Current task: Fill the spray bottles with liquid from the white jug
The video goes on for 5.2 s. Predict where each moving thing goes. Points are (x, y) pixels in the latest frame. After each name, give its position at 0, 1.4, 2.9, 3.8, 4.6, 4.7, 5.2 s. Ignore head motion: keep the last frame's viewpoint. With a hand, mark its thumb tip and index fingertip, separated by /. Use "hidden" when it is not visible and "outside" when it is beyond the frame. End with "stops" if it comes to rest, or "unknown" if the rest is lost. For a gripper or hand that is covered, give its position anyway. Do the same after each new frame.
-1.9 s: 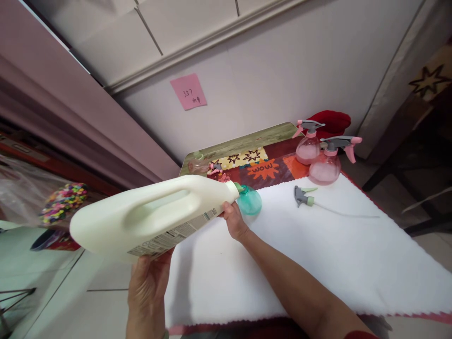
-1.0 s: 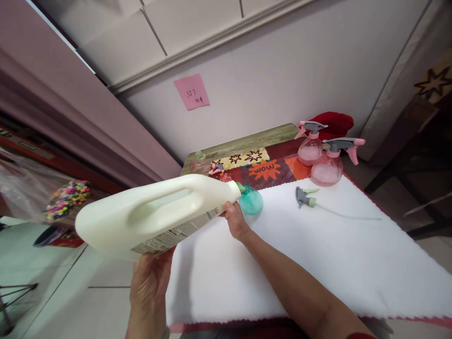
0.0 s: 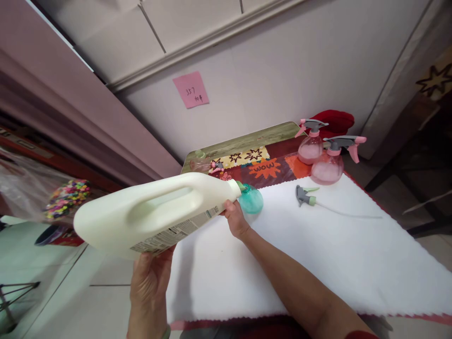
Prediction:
white plastic jug: (158, 216) (158, 215) (179, 216) (170, 214) stops
teal spray bottle body: (251, 202) (251, 202) (251, 202) (251, 202) (249, 199) (248, 205) (246, 217)
gray and green spray head with tube: (305, 196) (305, 196) (305, 196) (305, 196) (302, 186) (301, 166) (244, 151)
left hand: (146, 246)/(142, 227) (146, 245)/(143, 225) (169, 245)/(182, 226) (226, 251)/(221, 238) (249, 201)/(243, 194) (252, 209)/(241, 199) (259, 232)/(237, 209)
right hand: (224, 201)/(216, 193) (224, 201)/(217, 193) (186, 220)/(199, 193) (255, 213)/(255, 199) (305, 194)/(304, 189) (300, 183)/(299, 176) (233, 179)/(238, 166)

